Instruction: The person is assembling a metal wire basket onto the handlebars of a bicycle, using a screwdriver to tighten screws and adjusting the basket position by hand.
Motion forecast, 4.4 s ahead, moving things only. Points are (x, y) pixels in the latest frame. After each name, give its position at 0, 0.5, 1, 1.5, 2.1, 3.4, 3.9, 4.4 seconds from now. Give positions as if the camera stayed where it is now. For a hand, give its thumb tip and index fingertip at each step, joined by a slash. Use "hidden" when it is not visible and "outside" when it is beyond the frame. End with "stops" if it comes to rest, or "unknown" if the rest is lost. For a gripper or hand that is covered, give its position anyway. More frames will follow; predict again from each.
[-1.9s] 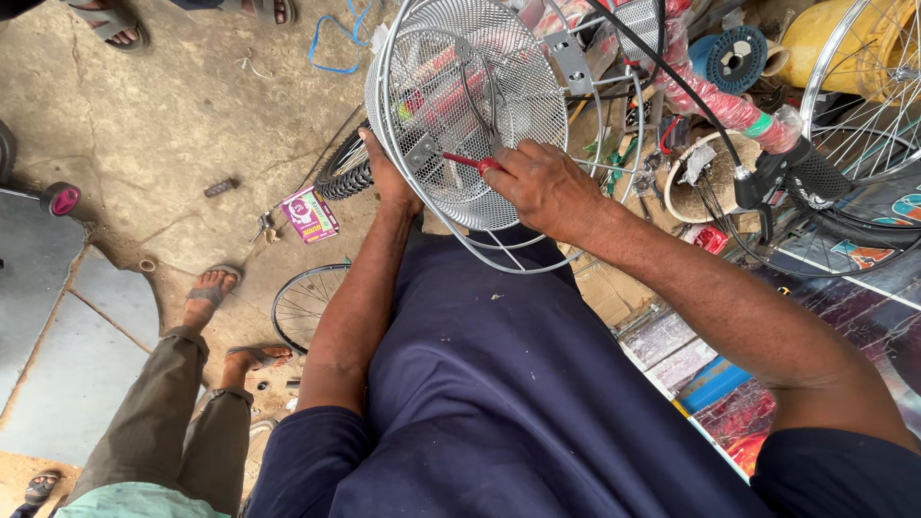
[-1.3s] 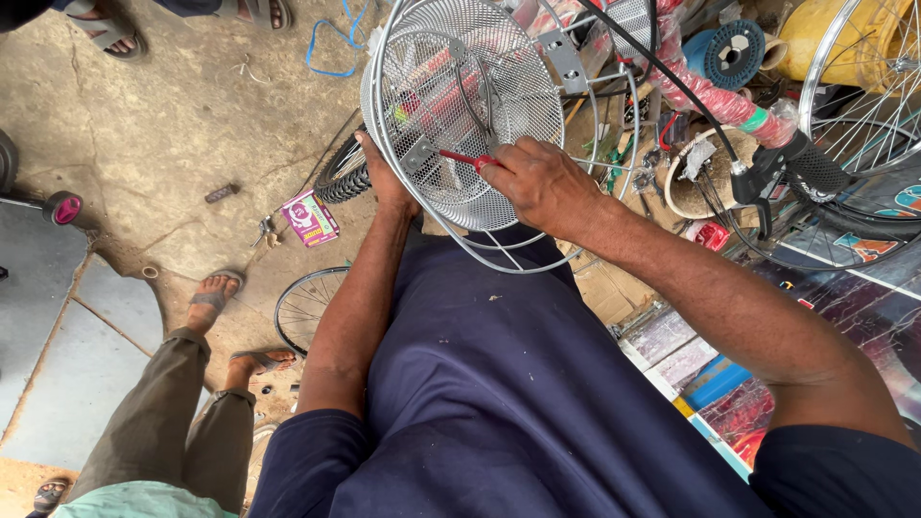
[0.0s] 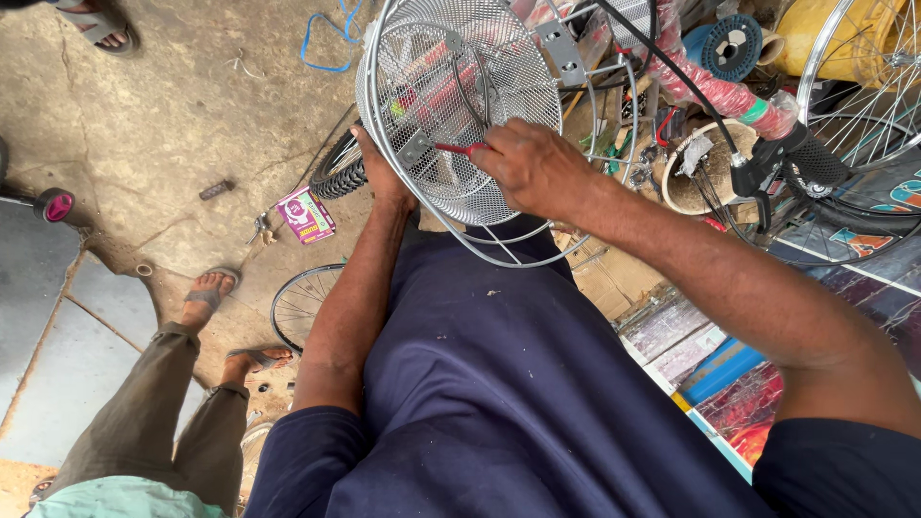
left hand: (353, 129)/(380, 114) (354, 130)/(383, 112) (358, 131)/(386, 111) (362, 124)/(385, 108) (356, 129)/(383, 112) (360, 129)/(384, 108) (356, 132)/(386, 116) (379, 151)/(391, 146)
right hand: (495, 159)/(481, 152) (478, 158)/(490, 155) (487, 157)/(487, 149) (492, 157)/(500, 143) (488, 150)/(497, 140) (490, 150)/(487, 134) (489, 165)/(496, 156) (483, 173)/(495, 162)

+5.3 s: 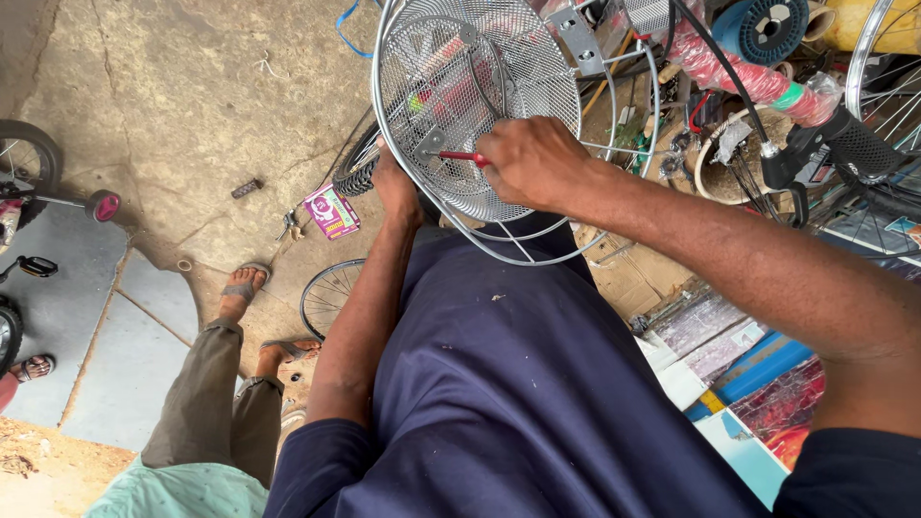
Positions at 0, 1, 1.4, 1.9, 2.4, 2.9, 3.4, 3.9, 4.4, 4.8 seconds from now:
red-handled screwdriver: (469, 157) (461, 140) (465, 147) (452, 162) (451, 163) (447, 148) (453, 157) (468, 156) (442, 161) (445, 164)
left hand: (379, 142)/(409, 155) (383, 138)/(413, 127) (383, 133)/(413, 121) (379, 144)/(408, 122) stops
right hand: (492, 164)/(495, 153) (477, 149)/(485, 135) (491, 154)/(500, 147) (491, 188)/(488, 176) (468, 172)/(477, 165) (471, 156)/(478, 150) (500, 179)/(481, 163) (480, 165)/(487, 146) (472, 176)/(474, 158) (480, 186)/(479, 175)

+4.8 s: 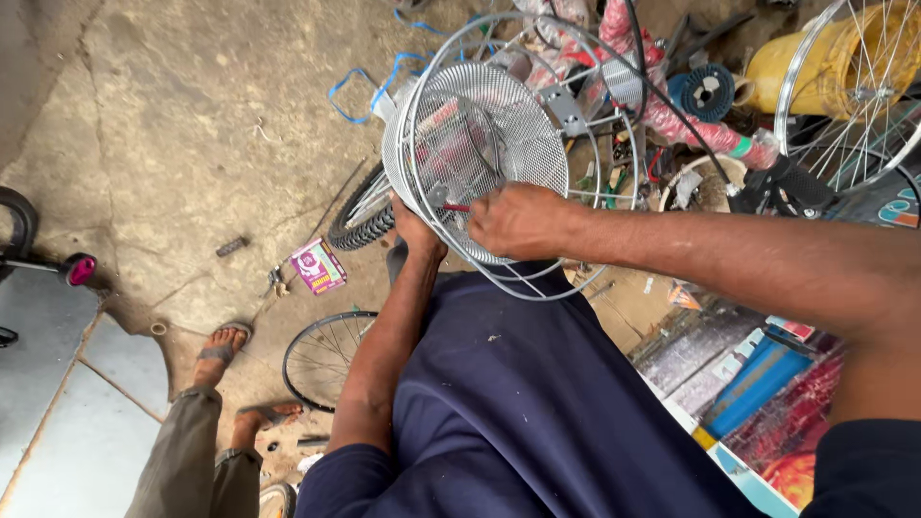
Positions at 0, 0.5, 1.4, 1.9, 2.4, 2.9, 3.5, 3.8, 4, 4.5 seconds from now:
red-handled screwdriver: (463, 209) (462, 210) (493, 199) (490, 199) (488, 197) (487, 194) (473, 194) (488, 193) (477, 204) (476, 206)
left hand: (394, 192)/(415, 170) (395, 196)/(414, 179) (395, 195)/(411, 178) (389, 195)/(409, 178) (389, 196)/(409, 180) (396, 200)/(411, 182) (403, 197)/(417, 181) (398, 198)/(419, 183) stops
right hand: (496, 228)/(494, 218) (491, 220)/(498, 214) (514, 222)/(514, 203) (519, 210)/(508, 203) (521, 207)/(506, 202) (501, 206)/(504, 196) (504, 208)/(503, 194) (501, 202)/(506, 194) (511, 222)/(508, 211) (510, 225)/(505, 212)

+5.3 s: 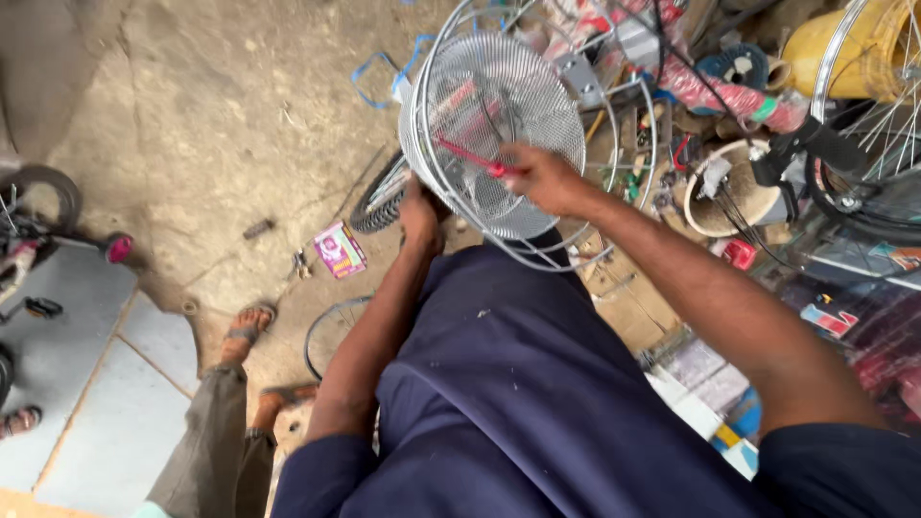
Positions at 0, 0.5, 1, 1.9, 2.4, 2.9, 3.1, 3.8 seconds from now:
silver wire basket: (508, 137) (510, 120) (483, 121) (392, 133) (387, 140) (403, 146) (401, 148) (398, 169)
bicycle wrapped in pink plastic: (676, 72) (676, 72) (676, 72) (601, 34) (582, 35) (606, 34) (612, 35) (608, 46)
metal pliers: (498, 121) (507, 111) (570, 137) (578, 202) (529, 161) (541, 143) hidden hidden
left hand: (409, 176)/(434, 171) (427, 196)/(432, 194) (466, 178)/(401, 135) (521, 77)/(522, 67) (506, 75)/(510, 71) (532, 82)/(537, 74) (536, 84)/(535, 78) (516, 91)/(527, 91)
right hand: (501, 191)/(493, 164) (502, 158)/(526, 126) (571, 148)/(578, 121) (566, 224)/(559, 211) (513, 168)/(504, 150) (545, 169)/(532, 126) (537, 170)/(529, 132) (523, 182)/(510, 160)

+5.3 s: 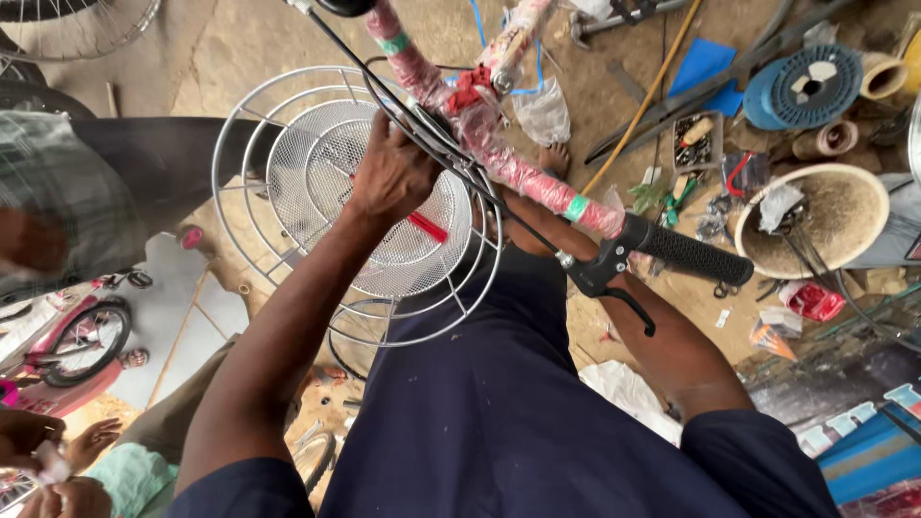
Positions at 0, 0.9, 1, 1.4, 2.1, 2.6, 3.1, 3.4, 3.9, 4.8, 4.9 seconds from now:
silver wire basket: (366, 203) (378, 203) (381, 204) (380, 195) (386, 202) (377, 195) (386, 203) (398, 201) (404, 196) stops
bicycle wrapped in pink plastic: (475, 122) (491, 117) (496, 119) (496, 110) (506, 113) (486, 104) (509, 119) (523, 115) (530, 110) stops
metal pliers: hidden hidden hidden (573, 281) (416, 279) (432, 219) stops
left hand: (446, 156)/(451, 132) (453, 141)/(461, 141) (459, 144)/(464, 143) (443, 155)/(448, 161) (476, 148)/(480, 138) (462, 142)/(454, 140) (469, 144)/(462, 152) (482, 146)/(470, 154) (489, 145)/(476, 154) stops
right hand: (500, 228)/(494, 201) (510, 225)/(505, 198) (507, 227)/(503, 201) (571, 303)/(572, 274) (451, 307)/(446, 299) (529, 145)/(530, 136) (521, 128)/(521, 121) (519, 121)/(518, 114) (516, 118)/(516, 113) stops

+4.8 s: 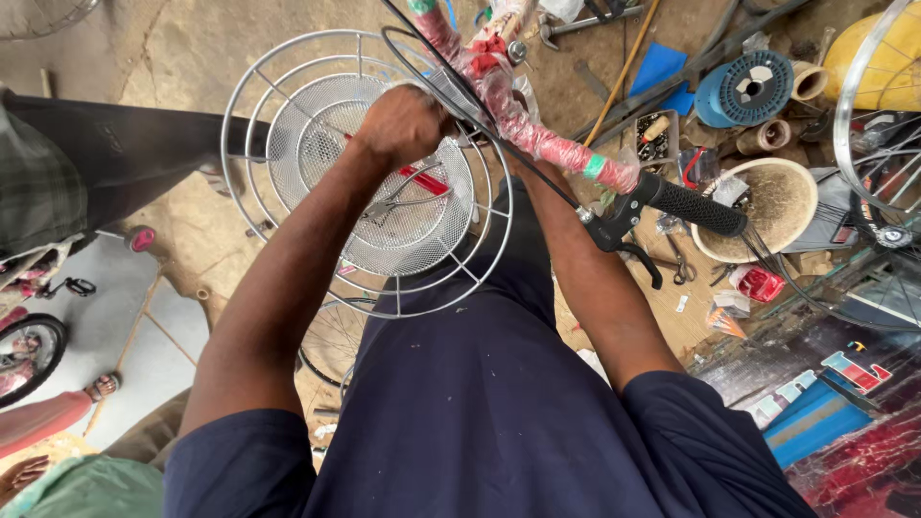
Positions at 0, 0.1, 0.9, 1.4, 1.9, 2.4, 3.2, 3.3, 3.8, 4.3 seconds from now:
silver wire basket: (368, 174) (372, 178) (372, 171) (368, 173) (371, 172) (390, 178) stops
small metal wrench: hidden hidden (489, 138) (480, 130) (485, 128) (504, 225) hidden hidden hidden hidden
small silver bolt: hidden hidden hidden hidden hidden hidden (242, 327) (231, 322) (334, 295) (439, 268)
left hand: (453, 120)/(435, 135) (456, 126)/(442, 134) (442, 142)/(437, 136) (449, 141)/(446, 131) (457, 130)/(456, 137) (418, 152)/(415, 147) (247, 332)/(240, 324) (237, 331)/(228, 323) (222, 324)/(209, 319) (430, 300)/(434, 286)
right hand: (476, 105)/(477, 102) (475, 102)/(475, 100) (488, 117)/(488, 116) (487, 119)/(488, 120) (494, 125)/(495, 125) (518, 234)/(522, 227) (419, 144)/(428, 139) (419, 144)/(428, 139) (423, 163)/(424, 153) (455, 259)/(446, 250)

